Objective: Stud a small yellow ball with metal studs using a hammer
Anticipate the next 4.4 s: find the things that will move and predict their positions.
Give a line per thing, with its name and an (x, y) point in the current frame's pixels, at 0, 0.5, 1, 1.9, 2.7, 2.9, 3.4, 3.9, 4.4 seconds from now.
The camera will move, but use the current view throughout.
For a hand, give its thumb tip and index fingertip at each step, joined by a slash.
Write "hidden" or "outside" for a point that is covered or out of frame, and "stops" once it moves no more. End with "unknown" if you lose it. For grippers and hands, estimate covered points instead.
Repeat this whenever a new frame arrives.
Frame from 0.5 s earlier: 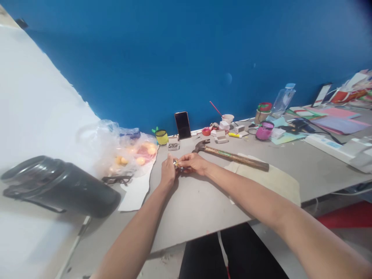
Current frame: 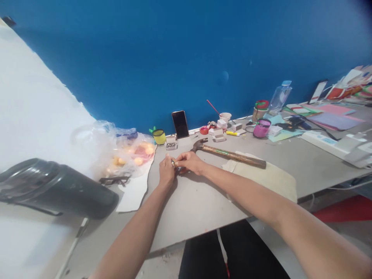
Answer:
right hand: (172, 166)/(176, 163) (173, 166)/(177, 163) (172, 166)/(176, 164) (173, 167)/(175, 165) (178, 148)/(179, 151) (212, 240)/(220, 245) (228, 255)/(225, 252) (231, 245)/(227, 249) (227, 247)/(225, 243)

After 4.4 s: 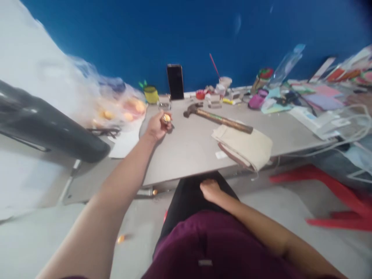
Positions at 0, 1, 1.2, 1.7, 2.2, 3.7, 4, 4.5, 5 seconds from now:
small yellow ball with metal studs: (166, 119) (168, 122) (168, 122) (168, 121) (165, 121) (156, 118) stops
left hand: (165, 110)/(169, 117) (166, 107)/(171, 118) (166, 107)/(171, 119) (164, 109)/(172, 119) (165, 110)/(168, 117) (156, 113)/(158, 115) (156, 112)/(158, 114) (157, 112)/(159, 114) (157, 110)/(161, 114)
right hand: (205, 194)/(203, 192) (208, 187)/(208, 189) (207, 186)/(207, 187) (209, 187)/(207, 188) (207, 187)/(204, 188) (160, 106)/(160, 104) (159, 106)/(159, 105) (161, 108)/(160, 104) (163, 107)/(169, 110)

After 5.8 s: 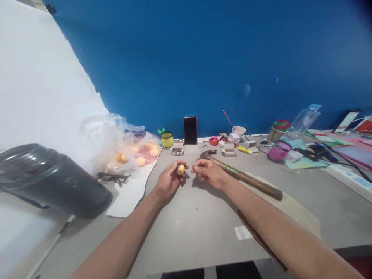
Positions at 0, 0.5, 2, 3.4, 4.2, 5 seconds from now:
small yellow ball with metal studs: (181, 169) (182, 171) (182, 164) (185, 173) (186, 177) (186, 178)
left hand: (179, 162)/(183, 164) (181, 162)/(185, 165) (182, 163)/(184, 161) (193, 180)/(191, 170) (191, 182)/(189, 177) (190, 184)/(189, 179)
right hand: (192, 168)/(194, 169) (193, 168)/(194, 169) (194, 168)/(197, 167) (191, 173)/(192, 172) (188, 178)/(191, 177) (188, 180)/(190, 179)

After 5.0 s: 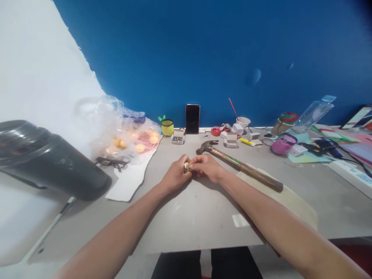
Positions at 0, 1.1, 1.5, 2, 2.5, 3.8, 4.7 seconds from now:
small yellow ball with metal studs: (186, 167) (186, 164) (181, 158) (182, 158) (184, 159) (188, 162) (191, 164)
left hand: (189, 172)/(188, 168) (194, 171)/(191, 165) (190, 164)/(185, 156) (190, 163)/(188, 153) (189, 162)/(189, 154) (192, 167)/(191, 159) (198, 169)/(193, 161)
right hand: (188, 168)/(190, 167) (187, 162)/(193, 163) (193, 161)/(196, 163) (196, 162)/(197, 163) (197, 164)/(198, 165) stops

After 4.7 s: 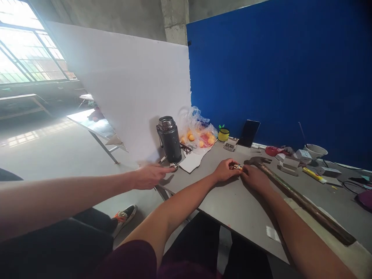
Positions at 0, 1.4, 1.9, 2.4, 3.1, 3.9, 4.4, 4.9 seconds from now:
shiny ball covered in metal studs: (174, 166) (176, 165) (188, 160) (196, 161) (198, 163) (197, 163) (193, 161) (187, 163)
left hand: (243, 173)/(239, 166) (177, 167)/(175, 161) (187, 160)/(189, 156) (195, 161)/(196, 154) (201, 168)/(196, 156) (199, 167)/(195, 155) (196, 165)/(193, 154) (189, 166)/(188, 158)
right hand: (241, 171)/(242, 174) (236, 171)/(235, 164) (236, 173)/(234, 166) (236, 173)/(234, 165) (236, 174)/(234, 164) (234, 170)/(233, 162) (233, 173)/(231, 166) (232, 173)/(231, 168)

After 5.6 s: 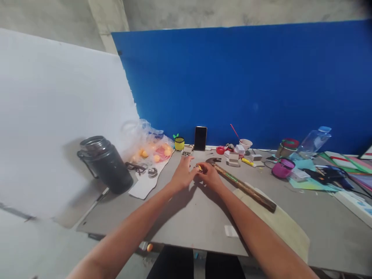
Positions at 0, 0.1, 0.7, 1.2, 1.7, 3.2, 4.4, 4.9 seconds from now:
small yellow ball with metal studs: (199, 168) (200, 167) (195, 167) (197, 169) (196, 170) (197, 167) (190, 165) (187, 164)
left hand: (197, 170)/(195, 161) (200, 166)/(197, 160) (198, 171)/(197, 166) (200, 172)/(199, 167) (199, 175)/(198, 169) (200, 169)/(199, 165) (193, 166)/(192, 163) (190, 166)/(189, 161)
right hand: (195, 173)/(195, 167) (197, 171)/(196, 165) (199, 169)/(198, 165) (198, 167)/(198, 167) (196, 169)/(198, 169) (200, 165)/(200, 168) (186, 153)/(185, 153) (187, 151)/(185, 152)

